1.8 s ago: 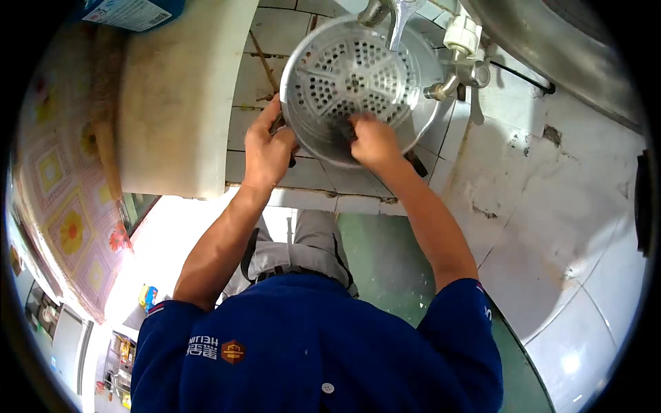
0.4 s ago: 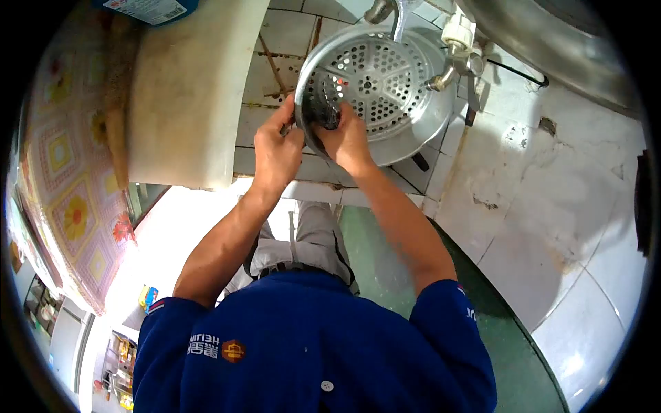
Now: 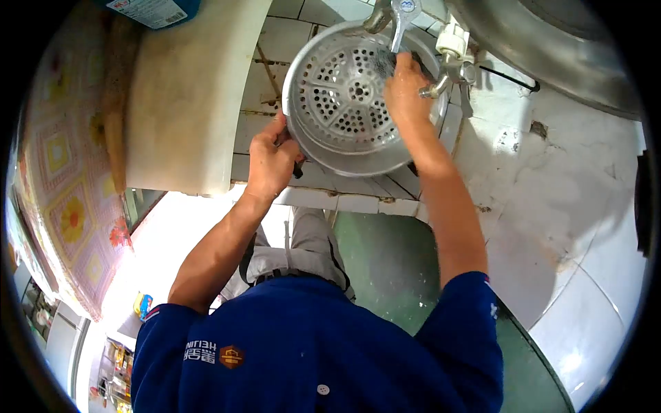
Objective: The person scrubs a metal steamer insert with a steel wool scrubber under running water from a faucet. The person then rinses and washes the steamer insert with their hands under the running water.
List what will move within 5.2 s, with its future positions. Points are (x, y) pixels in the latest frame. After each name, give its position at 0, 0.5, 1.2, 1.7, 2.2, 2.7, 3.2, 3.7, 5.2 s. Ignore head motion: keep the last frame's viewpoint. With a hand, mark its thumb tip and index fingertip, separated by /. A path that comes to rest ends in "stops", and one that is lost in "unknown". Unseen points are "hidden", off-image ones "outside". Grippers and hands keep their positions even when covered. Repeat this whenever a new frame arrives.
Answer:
perforated metal steamer insert: (362, 95) (387, 114) (383, 110) (369, 103) (391, 104) (375, 101) (373, 106) (365, 102) (349, 114)
steel wool scrubber: (390, 64) (357, 71) (344, 66) (420, 120) (366, 60) (409, 63) (382, 53) (378, 128) (351, 144)
left hand: (295, 146)/(300, 113) (312, 153)/(319, 122) (309, 147)/(309, 113) (299, 137)/(300, 108) (315, 146)/(318, 115) (308, 147)/(308, 111) (302, 147)/(302, 111) (300, 139)/(296, 106) (278, 148)/(284, 123)
right hand: (395, 82)/(398, 69) (365, 81)/(370, 67) (347, 86)/(344, 76) (393, 127)/(402, 121) (358, 69)/(373, 56) (399, 81)/(408, 68) (378, 77)/(377, 62) (378, 142)/(383, 126) (352, 148)/(363, 132)

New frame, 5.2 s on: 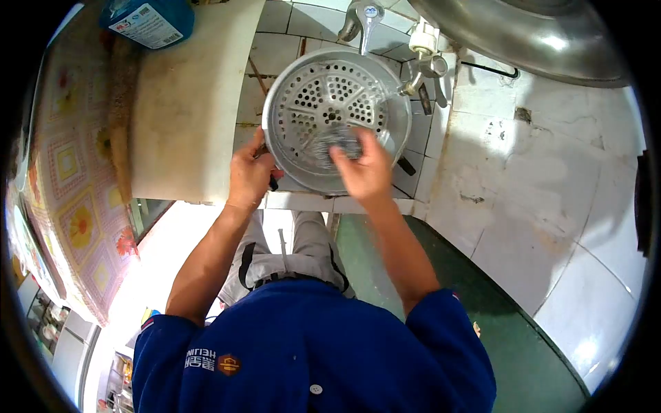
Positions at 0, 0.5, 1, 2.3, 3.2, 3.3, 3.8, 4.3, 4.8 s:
perforated metal steamer insert: (336, 118) (309, 126) (336, 127) (351, 114) (345, 115) (345, 115) (354, 106) (341, 80) (346, 117)
left hand: (272, 154)/(276, 131) (234, 163)/(241, 133) (251, 149)/(260, 119) (382, 109)/(385, 77) (367, 111)/(371, 69) (354, 115)/(351, 72) (364, 177)/(347, 171) (325, 153)/(332, 136) (346, 180)/(355, 171)
right hand: (339, 149)/(349, 134) (388, 109)/(398, 104) (421, 124)/(405, 111) (436, 133)/(421, 125) (439, 136)/(419, 121) (436, 134)/(417, 120) (437, 127)/(418, 114) (426, 118)/(404, 98) (419, 135)/(407, 120)

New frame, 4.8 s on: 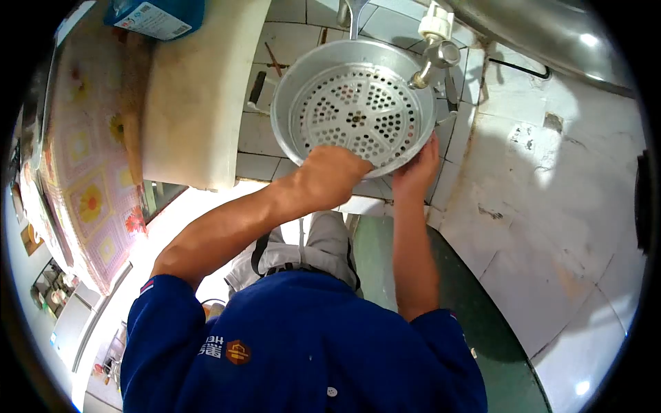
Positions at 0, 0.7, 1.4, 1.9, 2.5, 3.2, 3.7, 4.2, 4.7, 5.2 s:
perforated metal steamer insert: (354, 112) (341, 128) (339, 120) (303, 96) (309, 98) (330, 115) (328, 99) (337, 113) (329, 114) (330, 116)
steel wool scrubber: hidden hidden hidden hidden (393, 118) (358, 77) (399, 98) (362, 67) (346, 90) (374, 85)
left hand: (348, 179)/(359, 170) (350, 98)/(355, 101) (317, 63)/(327, 73) (269, 69)/(284, 66) (307, 98)/(310, 84) (335, 130)/(340, 120) (332, 99)/(329, 88) (339, 123)/(344, 110) (327, 125)/(331, 112) (290, 99)/(297, 86)
right hand: (435, 135)/(424, 118) (425, 94)/(412, 83) (403, 81)/(404, 68) (379, 94)/(400, 73) (391, 119)/(398, 108) (353, 91)/(363, 67) (387, 97)/(394, 84) (357, 75)/(361, 66) (344, 91)/(352, 67) (364, 68)/(362, 68)

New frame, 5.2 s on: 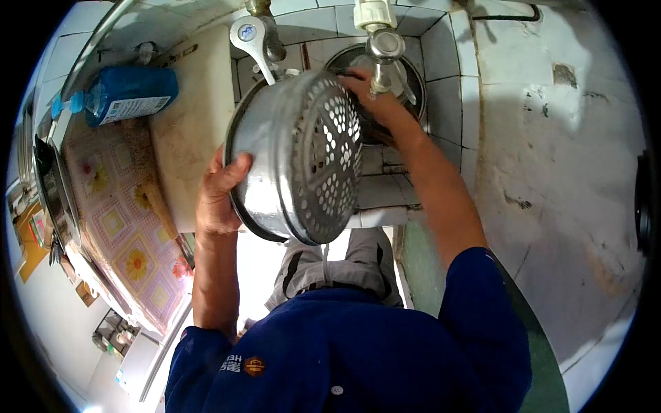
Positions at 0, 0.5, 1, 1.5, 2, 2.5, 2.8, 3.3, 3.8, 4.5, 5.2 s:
perforated metal steamer insert: (297, 157) (291, 138) (287, 135) (280, 131) (271, 131) (265, 135) (262, 125) (294, 133) (315, 144) (299, 144) (283, 133)
steel wool scrubber: (347, 99) (373, 84) (373, 120) (385, 162) (281, 178) (307, 183) (263, 142) (398, 128) (416, 111) (373, 187) (297, 166)
left hand: (247, 159)/(260, 136) (209, 147)/(231, 134) (213, 139)/(235, 126) (212, 135)/(237, 119) (233, 132)/(247, 117) (234, 139)/(249, 121) (242, 142)/(258, 122) (230, 144)/(260, 122) (226, 149)/(246, 135) (232, 145)/(258, 128) (240, 139)/(262, 123)
right hand: (342, 77)/(344, 76) (358, 72)/(363, 53) (366, 104)/(373, 96) (374, 161)/(391, 146) (298, 182)/(276, 163) (314, 185)/(302, 164) (290, 162)/(268, 135) (398, 123)/(403, 112) (405, 110)/(401, 103) (358, 191)/(373, 173) (294, 173)/(298, 144)

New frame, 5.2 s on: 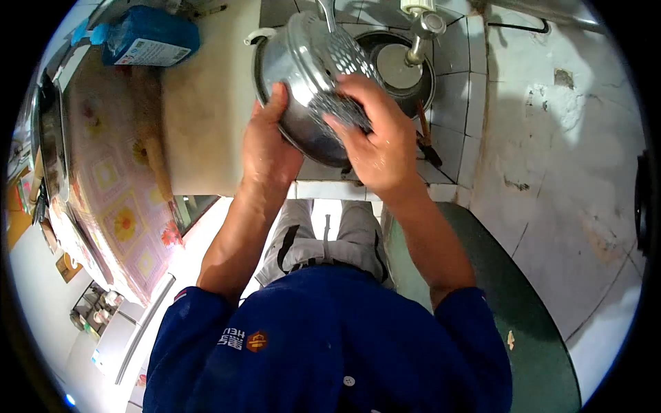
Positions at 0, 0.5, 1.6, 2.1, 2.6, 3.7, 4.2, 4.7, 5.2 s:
perforated metal steamer insert: (317, 88) (329, 98) (236, 163) (329, 128) (373, 89) (387, 78) (381, 75) (383, 79) (362, 64)
steel wool scrubber: (339, 112) (369, 102) (346, 109) (428, 145) (454, 115) (470, 75) (419, 89) (387, 113) (440, 93)
left hand: (275, 85)/(296, 76) (325, 123)/(334, 113) (168, 179)/(194, 156) (231, 136)/(261, 122) (296, 86)/(316, 80) (335, 78)/(343, 62) (327, 72)/(338, 60) (318, 60)/(335, 58) (292, 70)/(308, 66)
right hand: (333, 118)/(344, 89) (358, 103)/(375, 81) (341, 93)/(347, 82) (429, 132)/(428, 121) (458, 102)/(458, 93) (467, 62)/(471, 55) (410, 86)/(421, 74) (381, 118)/(384, 98) (437, 86)/(441, 83)

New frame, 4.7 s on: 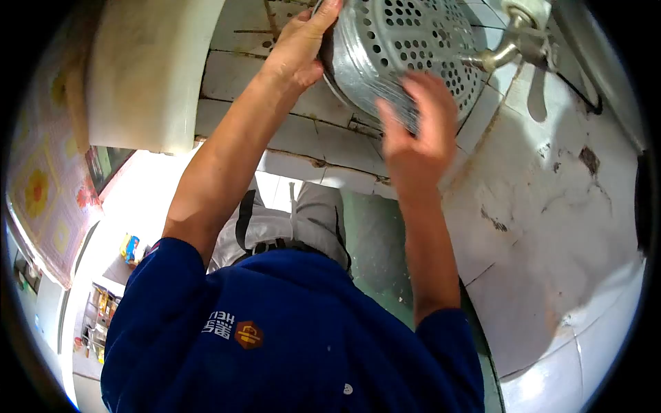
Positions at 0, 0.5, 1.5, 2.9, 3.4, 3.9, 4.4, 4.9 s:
perforated metal steamer insert: (403, 54) (375, 23) (336, 18) (349, 67) (363, 69) (344, 87) (349, 81) (339, 8)
steel wool scrubber: (403, 103) (463, 100) (447, 56) outside (446, 6) (391, 6) (422, 18) (336, 38)
left hand: outside/(350, 3) outside/(304, 1) (260, 25)/(283, 20) (262, 9)/(286, 17) outside outside/(364, 3) outside/(351, 2) (221, 5)/outside
right hand: (389, 105)/(411, 84) (465, 92)/(467, 90) (443, 51)/(451, 47) outside (433, 1)/outside (393, 9)/outside (415, 7)/(420, 0) (321, 67)/(353, 10)

